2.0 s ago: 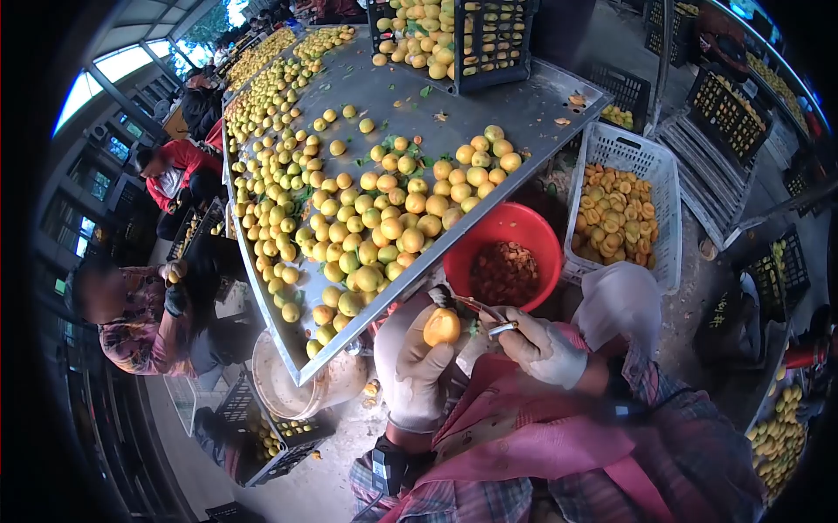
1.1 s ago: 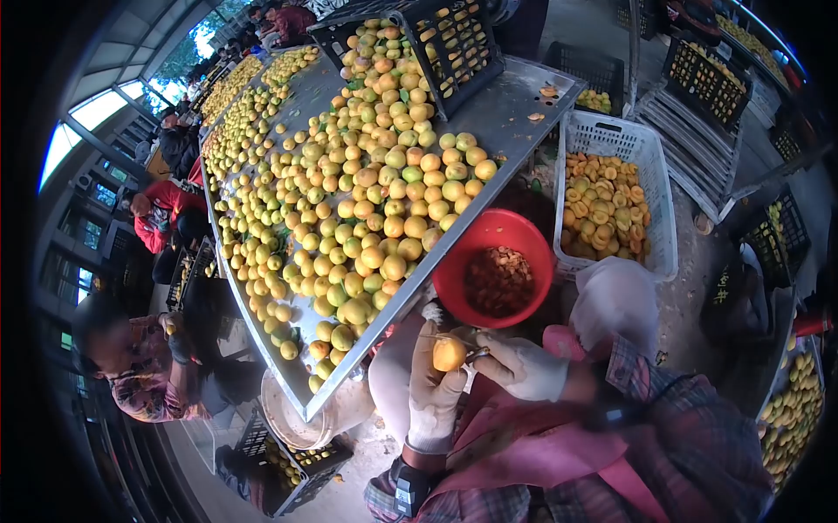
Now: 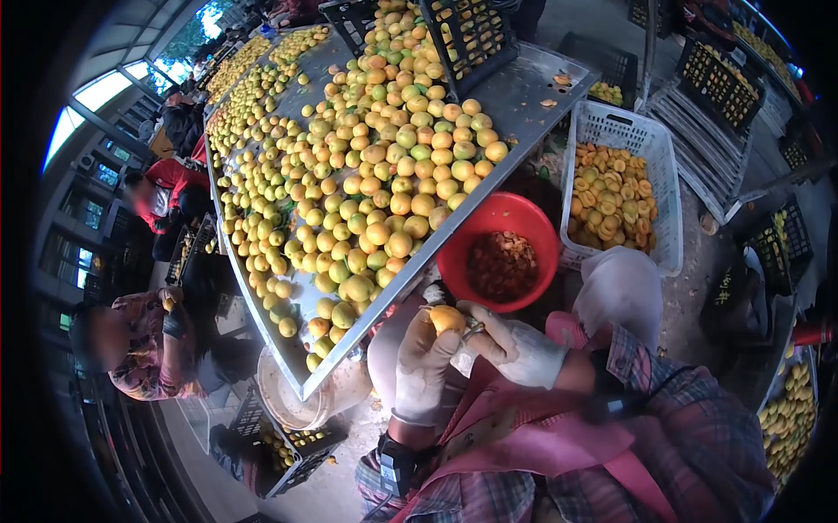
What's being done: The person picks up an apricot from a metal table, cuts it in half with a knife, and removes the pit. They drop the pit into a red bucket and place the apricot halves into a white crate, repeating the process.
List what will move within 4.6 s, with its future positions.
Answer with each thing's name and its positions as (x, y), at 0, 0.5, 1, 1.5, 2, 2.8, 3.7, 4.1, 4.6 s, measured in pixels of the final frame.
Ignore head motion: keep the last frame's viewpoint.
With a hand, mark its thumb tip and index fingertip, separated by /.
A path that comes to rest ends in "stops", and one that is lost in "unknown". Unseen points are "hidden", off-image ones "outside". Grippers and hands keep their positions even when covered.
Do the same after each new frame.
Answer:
red-handled curved knife: (474, 326) (472, 327) (478, 325) (477, 326) (479, 331) (495, 342) (512, 351) (524, 333) (518, 329)
yellow-orange apricot: (445, 320) (434, 320) (450, 318) (449, 316) (454, 320) (468, 336) (484, 346) (474, 346) (478, 342)
left hand: (463, 332)/(454, 313) (432, 333)/(442, 306) (441, 323)/(452, 304) (444, 324)/(451, 306) (456, 323)/(462, 313) (483, 336)/(475, 326) (488, 355)/(487, 340) (476, 350)/(468, 319) (473, 347)/(477, 320)
right hand: (469, 346)/(464, 315) (476, 347)/(467, 315) (473, 349)/(472, 308) (475, 347)/(474, 303) (474, 347)/(469, 298) (483, 357)/(462, 315) (496, 368)/(471, 327) (502, 347)/(480, 307) (505, 337)/(487, 307)

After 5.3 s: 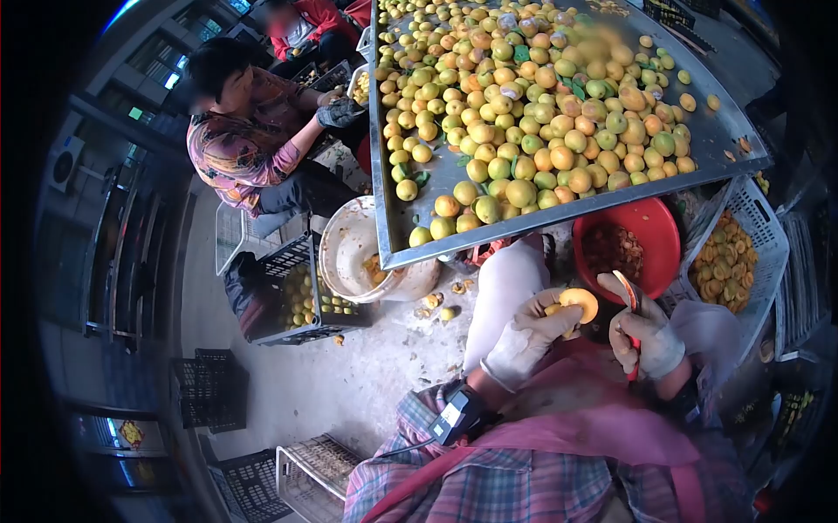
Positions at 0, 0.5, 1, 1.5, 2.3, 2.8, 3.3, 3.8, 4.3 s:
red-handled curved knife: (634, 311) (640, 320) (639, 316) (732, 297) (731, 293) (702, 303) (676, 298) (659, 319) (684, 285)
yellow-orange apricot: (566, 311) (611, 323) (615, 320) (624, 316) (636, 326) (628, 329) (627, 349) stops
orange apricot half: (580, 303) (613, 317) (618, 314) (728, 274) hidden hidden hidden hidden hidden
left hand: (578, 311)/(584, 300) (608, 327)/(610, 326) (613, 324)/(615, 320) (628, 324)/(634, 302) (643, 337)/(641, 312) (639, 340)/(640, 315) (631, 339)/(634, 341) (619, 341)/(625, 349) (629, 318)/(631, 329)
right hand: (623, 321)/(606, 280) (624, 334)/(612, 319) (626, 326)/(619, 312) (733, 281)/(722, 272) (712, 273)/(707, 265) (676, 289)/(674, 281) (649, 295)/(647, 294) (633, 324)/(635, 321) (663, 278)/(656, 289)

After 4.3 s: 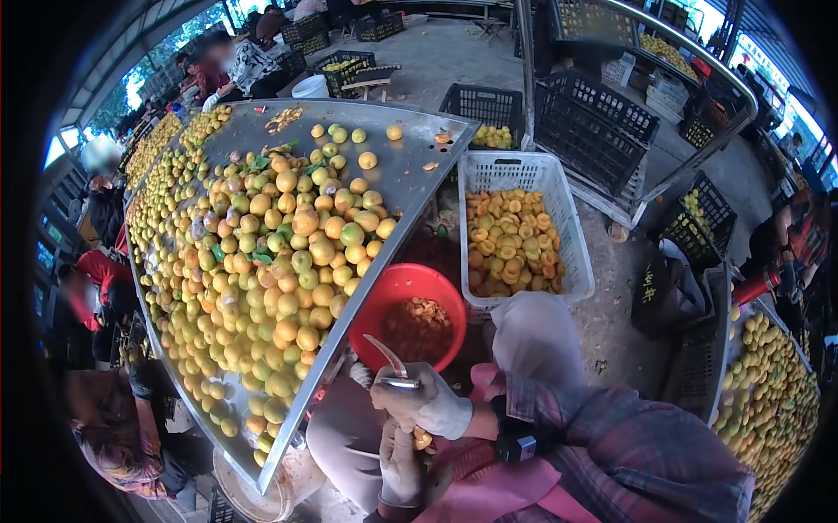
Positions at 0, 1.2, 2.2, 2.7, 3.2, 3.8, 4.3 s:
red-handled curved knife: (401, 379) (382, 449) (427, 368) (415, 398) (378, 445) (417, 361) (415, 417)
left hand: (401, 423)/(418, 422) (412, 445)/(420, 436) (436, 441)/(421, 410) (443, 441)/(428, 424) (450, 448)/(444, 427) (440, 439)/(424, 428) (439, 440)/(416, 422)
right hand: (370, 400)/(378, 407) (363, 467)/(384, 458) (395, 377)/(401, 395) (385, 419)/(391, 420) (356, 460)/(378, 453) (394, 383)/(391, 388) (409, 433)/(409, 413)

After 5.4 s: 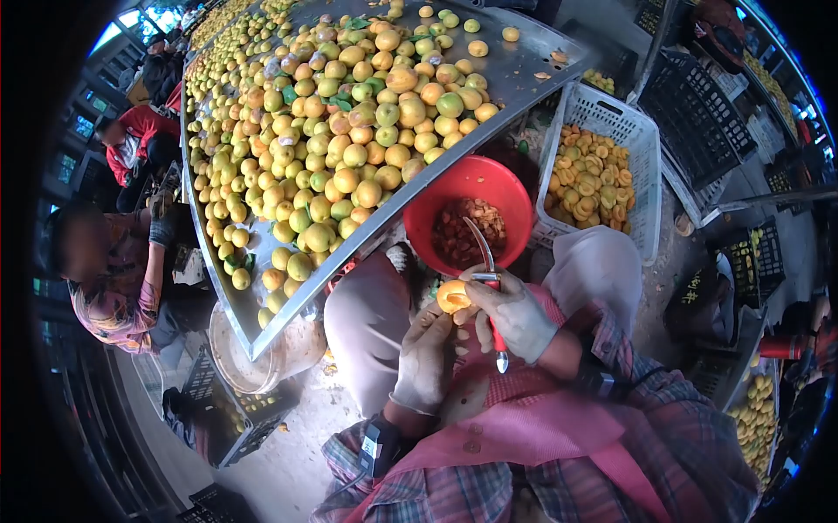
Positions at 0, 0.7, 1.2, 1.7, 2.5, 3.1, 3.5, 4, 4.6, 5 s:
red-handled curved knife: (491, 281) (480, 285) (484, 286) (468, 289) (508, 260) (522, 254) (617, 197) (589, 180) (529, 180) (606, 172)
yellow-orange apricot: (454, 297) (450, 307) (456, 304) (446, 302) (487, 260) (488, 258) (592, 174) hidden hidden hidden
apricot pit with pulp: hidden hidden hidden (413, 329) (416, 293) (419, 260) (410, 289) (434, 266) (427, 251) (422, 250)
left hand: (438, 311)/(454, 304) (451, 311)/(467, 313) (450, 315)/(455, 316) (431, 316)/(434, 312) (262, 379)/(266, 374) (414, 284)/(402, 250) (395, 300)/(399, 280) (411, 267)/(428, 251) (407, 254)/(420, 244) (405, 255)/(415, 241)
right hand: (471, 283)/(462, 283) (464, 301)/(451, 297) (465, 302)/(452, 294) (460, 329)/(447, 307) (500, 253)/(485, 263) (504, 264)/(487, 255) (611, 181)/(596, 183) (572, 173)/(559, 172) (510, 178)/(499, 187) (599, 157)/(583, 162)

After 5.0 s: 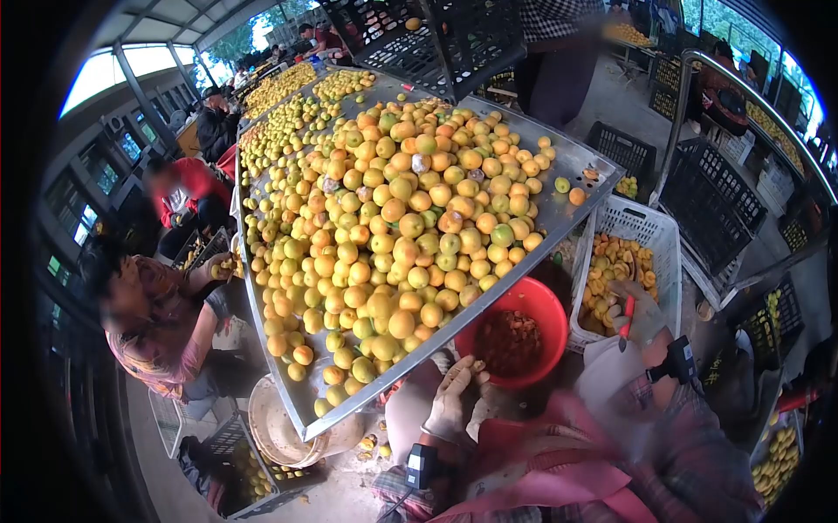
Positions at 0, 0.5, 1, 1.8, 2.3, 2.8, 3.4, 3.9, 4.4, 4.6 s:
red-handled curved knife: (631, 294) (636, 297) (634, 298) (638, 301) (654, 307) (656, 309) (648, 308) (646, 307) (637, 304) (614, 308)
apricot pit with pulp: (478, 366) (480, 365) (442, 348) hidden hidden hidden hidden hidden hidden hidden
left hand: (464, 371)/(472, 358) (461, 371)/(471, 355) (434, 359)/(436, 343) (444, 327)/(433, 300) (453, 319)/(443, 301) (446, 321)/(422, 303) (445, 329)/(428, 308) (442, 328)/(422, 309) stops
right hand: (626, 282)/(613, 287) (636, 281)/(623, 282) (635, 278)/(619, 280) (641, 283)/(625, 286) (662, 291)/(645, 293) (667, 294)/(649, 296) (654, 297)/(637, 296) (654, 295)/(637, 296) (640, 295)/(625, 294) (614, 298)/(604, 300)

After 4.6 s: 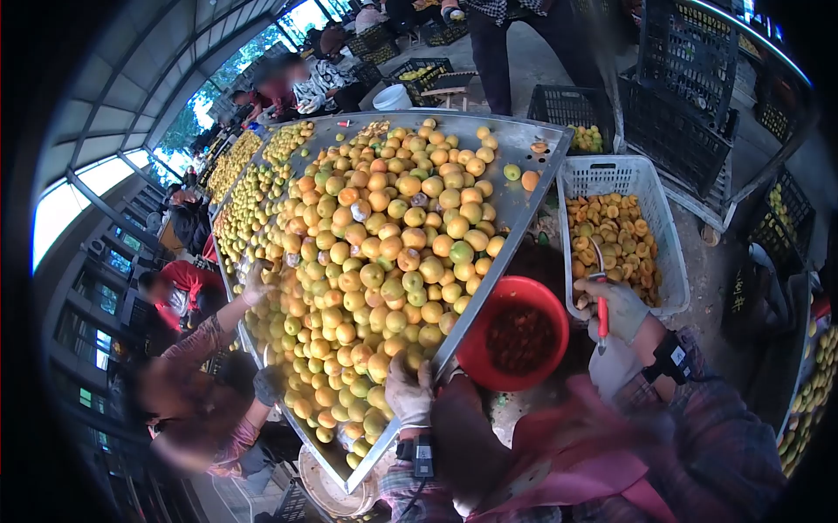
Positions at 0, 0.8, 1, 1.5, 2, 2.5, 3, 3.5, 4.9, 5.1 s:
red-handled curved knife: (601, 285) (488, 299) (495, 302) (489, 284) (495, 251) (501, 238) (501, 238) (501, 238) hidden hidden
whole orange apricot: hidden hidden hidden hidden hidden hidden (409, 254) (351, 384) hidden hidden
left hand: (426, 363)/(401, 352) (414, 373)/(386, 361) (412, 379)/(384, 369) (404, 384)/(374, 373) (333, 446)/(320, 446) (340, 444)/(330, 445) (340, 443)/(336, 446) stops
right hand: (589, 285)/(580, 288) (482, 286)/(469, 309) (487, 291)/(472, 315) (468, 267)/(463, 292) (482, 233)/(486, 251) (422, 262)/(427, 244) (404, 264)/(409, 235) (348, 386)/(347, 368) (361, 222)/(360, 197) (360, 217)/(360, 200)

